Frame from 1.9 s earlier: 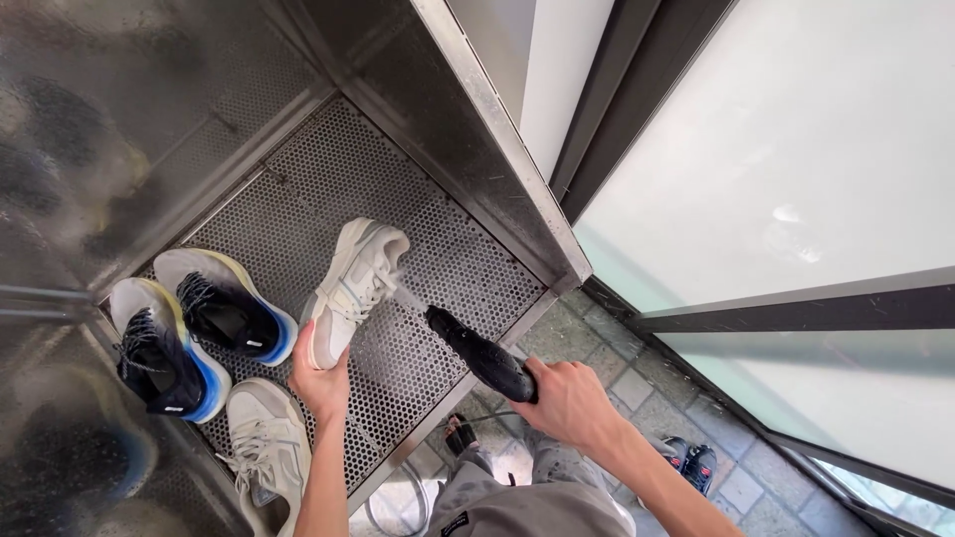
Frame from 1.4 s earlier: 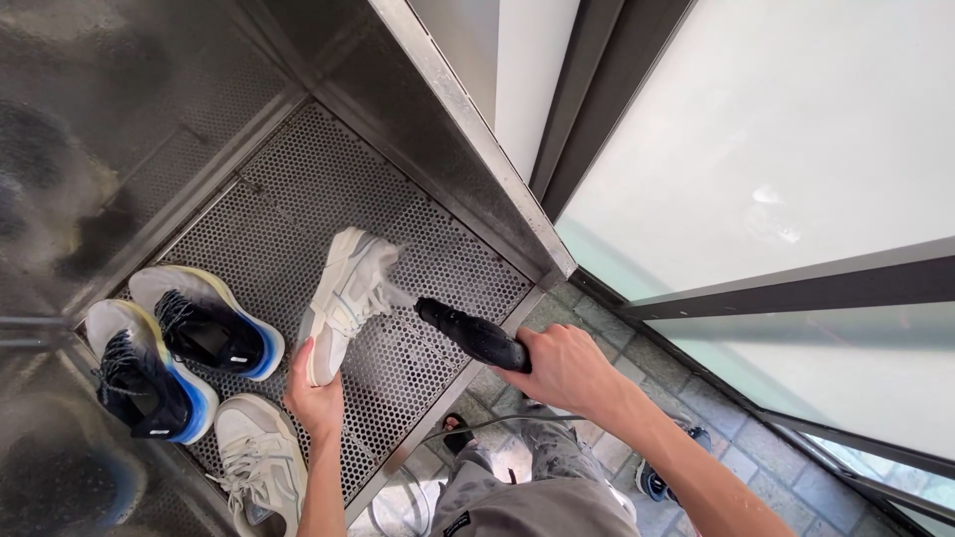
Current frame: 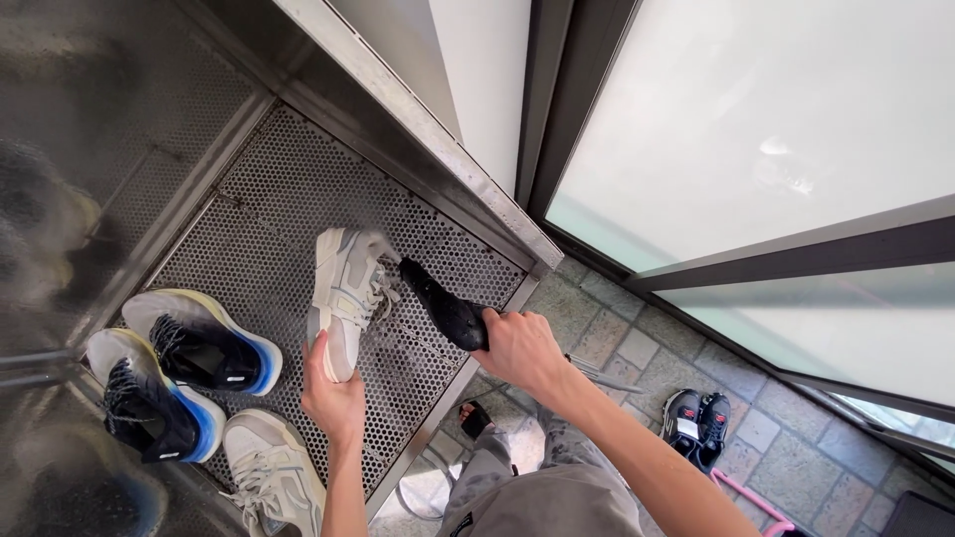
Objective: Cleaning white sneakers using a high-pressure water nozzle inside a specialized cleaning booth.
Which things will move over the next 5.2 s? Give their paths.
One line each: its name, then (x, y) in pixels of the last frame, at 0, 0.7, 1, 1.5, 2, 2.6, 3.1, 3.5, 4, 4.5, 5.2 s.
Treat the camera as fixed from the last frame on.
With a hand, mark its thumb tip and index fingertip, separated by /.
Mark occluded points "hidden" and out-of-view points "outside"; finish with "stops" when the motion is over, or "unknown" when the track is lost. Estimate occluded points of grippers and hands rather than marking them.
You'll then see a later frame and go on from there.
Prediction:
white and grey sneaker: (348, 298) (348, 296) (348, 297) (350, 294) (345, 294) (344, 295) (330, 311) (350, 355) (342, 367) (366, 341) (382, 310)
black spray nozzle gun: (445, 306) (446, 298) (449, 294) (452, 294) (454, 295) (451, 296) (449, 301) (520, 340) (504, 346) (541, 346) (506, 391)
left hand: (351, 365)/(321, 334) (354, 364)/(317, 331) (358, 362)/(317, 332) (359, 357)/(315, 331) (359, 356)/(309, 336) (356, 355)/(300, 339) (347, 365)/(287, 352) (317, 407)/(293, 367) (378, 325)/(368, 324) (369, 322)/(368, 316) (390, 330)/(379, 325)
right hand: (473, 346)/(497, 331) (473, 339)/(492, 323) (468, 331)/(494, 327) (467, 331)/(496, 332) (472, 332)/(496, 335) (468, 332)/(491, 335) (463, 345)/(485, 331) (533, 389)/(552, 375) (519, 398)/(535, 384) (558, 399)/(568, 390) (544, 448)/(554, 413)

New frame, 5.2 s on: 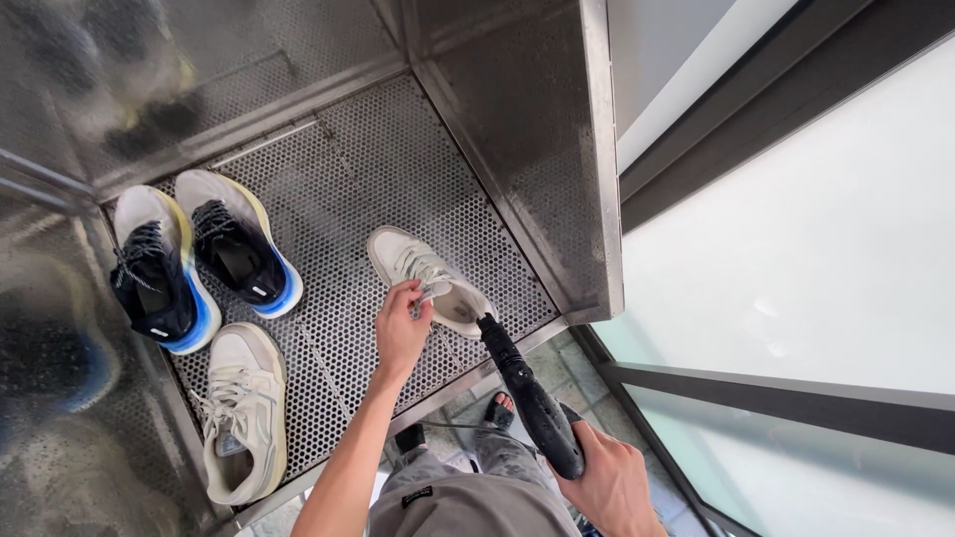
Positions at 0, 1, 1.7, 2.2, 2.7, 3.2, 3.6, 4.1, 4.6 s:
black spray nozzle gun: (530, 395) (506, 410) (511, 403) (506, 400) (547, 391) (535, 392) (541, 383) (536, 382) (537, 367)
left hand: (428, 303)/(419, 295) (429, 300)/(426, 296) (426, 295)/(423, 294) (420, 289)/(417, 295) (442, 270)/(427, 273) (432, 282)/(422, 286) (433, 279)/(421, 285) (428, 277)/(419, 285) (431, 266)/(424, 267)
right hand: (552, 458)/(569, 430) (531, 480)/(551, 451) (543, 468)/(554, 445) (534, 468)/(548, 436) (548, 440)/(566, 433) (544, 438)/(563, 449) (550, 428)/(571, 451) (544, 429)/(565, 447) (536, 417)/(561, 429)

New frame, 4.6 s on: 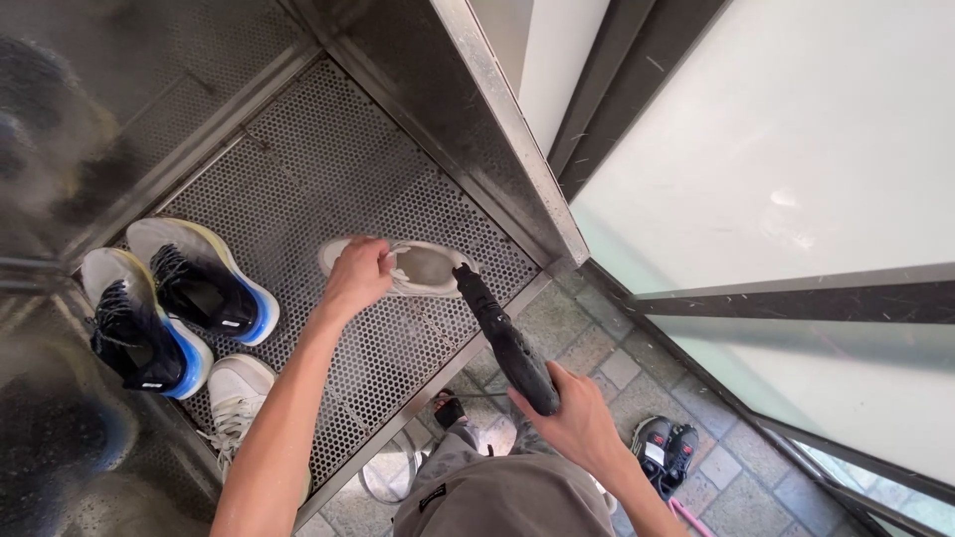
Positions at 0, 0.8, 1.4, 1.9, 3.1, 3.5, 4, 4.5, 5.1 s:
white and grey sneaker: (397, 267) (389, 259) (382, 256) (382, 258) (398, 249) (401, 248) (403, 262) (352, 188) (364, 198)
black spray nozzle gun: (506, 340) (481, 370) (454, 366) (455, 367) (477, 358) (485, 355) (571, 390) (553, 376) (553, 372)
left hand: (389, 258)/(382, 260) (376, 257)/(367, 255) (354, 266)/(350, 265) (352, 271)/(346, 273) (388, 229)/(381, 232) (396, 237)/(386, 237) (361, 235)/(348, 240) (346, 168)/(316, 135) (350, 196)/(342, 162)
right hand: (511, 393)/(544, 397) (492, 418)/(523, 413) (465, 413)/(481, 403) (467, 413)/(482, 401) (487, 413)/(507, 412) (486, 409)/(513, 405) (564, 437)/(579, 409) (548, 426)/(562, 405) (547, 423)/(563, 414)

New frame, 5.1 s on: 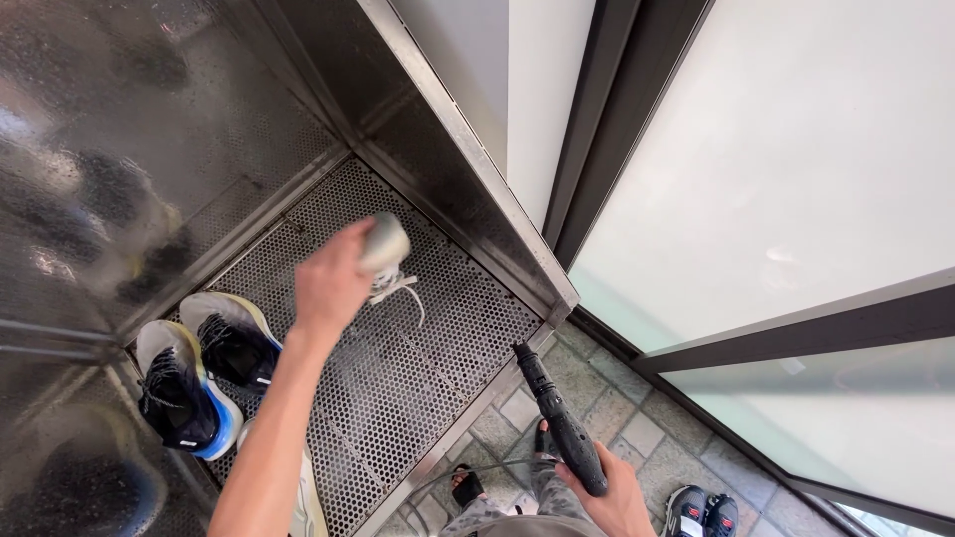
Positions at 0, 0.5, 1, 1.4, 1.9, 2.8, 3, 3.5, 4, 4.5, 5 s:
white and grey sneaker: (384, 260) (395, 347) (373, 329) (372, 329) (394, 351) (389, 342) (390, 342) (390, 342) (388, 338) (390, 340) (403, 339)
black spray nozzle gun: (561, 419) (579, 438) (557, 354) (513, 396) (497, 409) (455, 426) (452, 426) (453, 421) (474, 419) (479, 400) (478, 424)
left hand: (372, 258)/(367, 230) (418, 310)/(407, 282) (362, 346)/(353, 379) (355, 330)/(343, 327) (374, 348)/(358, 329) (367, 350)/(363, 339) (367, 349)/(361, 337) (370, 348)/(365, 336) (368, 347)/(363, 335) (366, 319)/(355, 323) (376, 329)/(375, 327)
right hand: (557, 471)/(574, 463) (580, 489)/(597, 459) (565, 427)/(575, 420) (531, 455)/(533, 436) (517, 466)/(544, 454) (505, 483)/(505, 452) (505, 485)/(503, 452) (502, 475)/(507, 450) (511, 476)/(524, 446) (492, 455)/(521, 441) (494, 478)/(527, 471)

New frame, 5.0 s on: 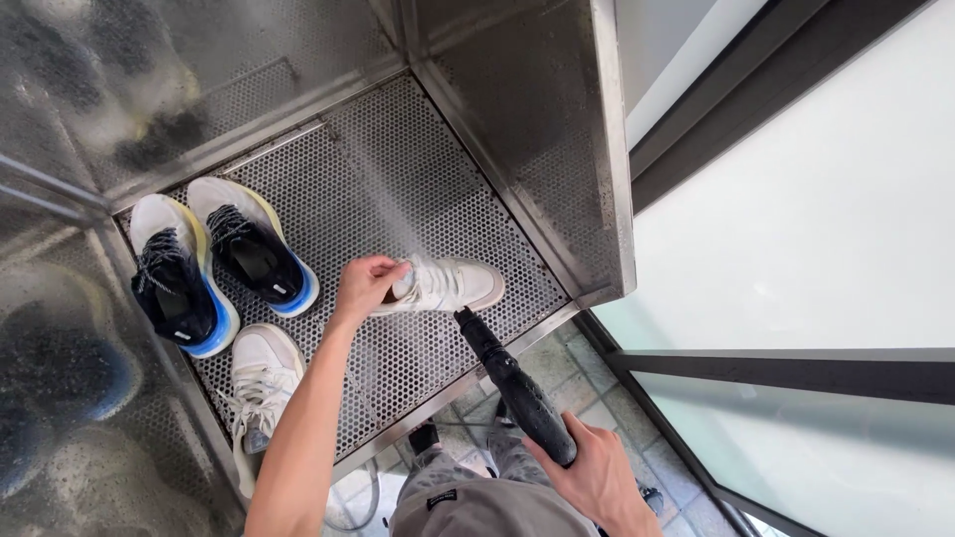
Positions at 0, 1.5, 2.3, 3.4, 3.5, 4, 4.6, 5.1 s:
black spray nozzle gun: (516, 386) (517, 378) (500, 395) (459, 393) (461, 392) (472, 390) (461, 400) (491, 388)
left hand: (407, 268)/(402, 266) (400, 262)/(402, 274) (418, 289)/(414, 294) (403, 296)/(398, 296) (404, 296)/(399, 295) (403, 296)/(400, 297) (402, 294)/(400, 294) (410, 295)/(404, 292)
right hand: (530, 441)/(557, 439) (526, 427)/(547, 434) (505, 455)/(528, 440) (481, 455)/(499, 445) (484, 453)/(499, 441) (501, 467)/(504, 436) (486, 464)/(501, 455) (490, 448)/(510, 437)

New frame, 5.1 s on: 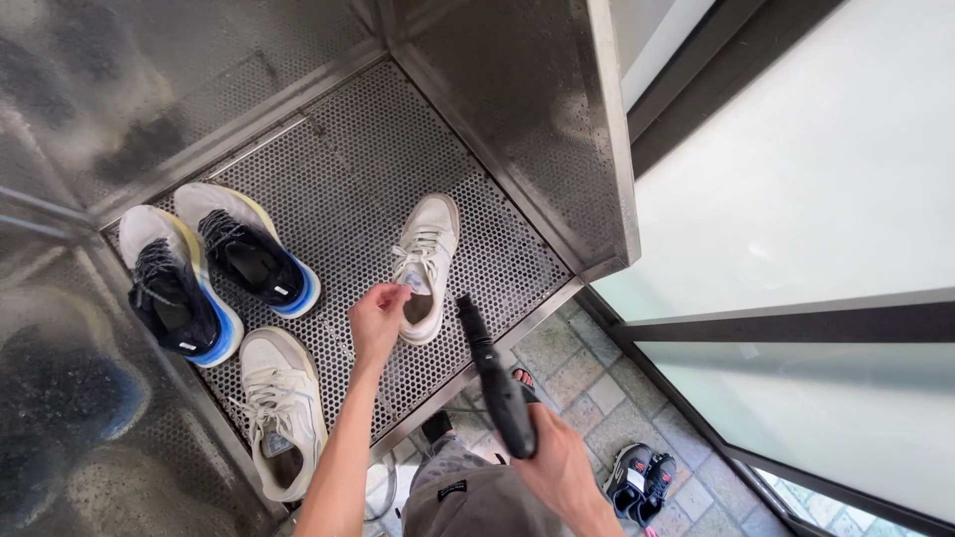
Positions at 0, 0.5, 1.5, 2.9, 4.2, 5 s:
white and grey sneaker: (425, 265) (424, 270) (377, 219) (405, 258) (407, 226) (324, 159)
black spray nozzle gun: (497, 377) (574, 405) (544, 401) (470, 394) (580, 377) hidden
left hand: (406, 290)/(400, 288) (452, 258)/(391, 217) (387, 236)/(363, 175) (359, 307)/(366, 289) (368, 278)/(365, 265) (339, 249)/(351, 220)
right hand: (501, 438)/(520, 425) (565, 459)/(583, 445) (558, 456)/(568, 427) (485, 439)/(503, 435) (568, 423)/(585, 424) unknown

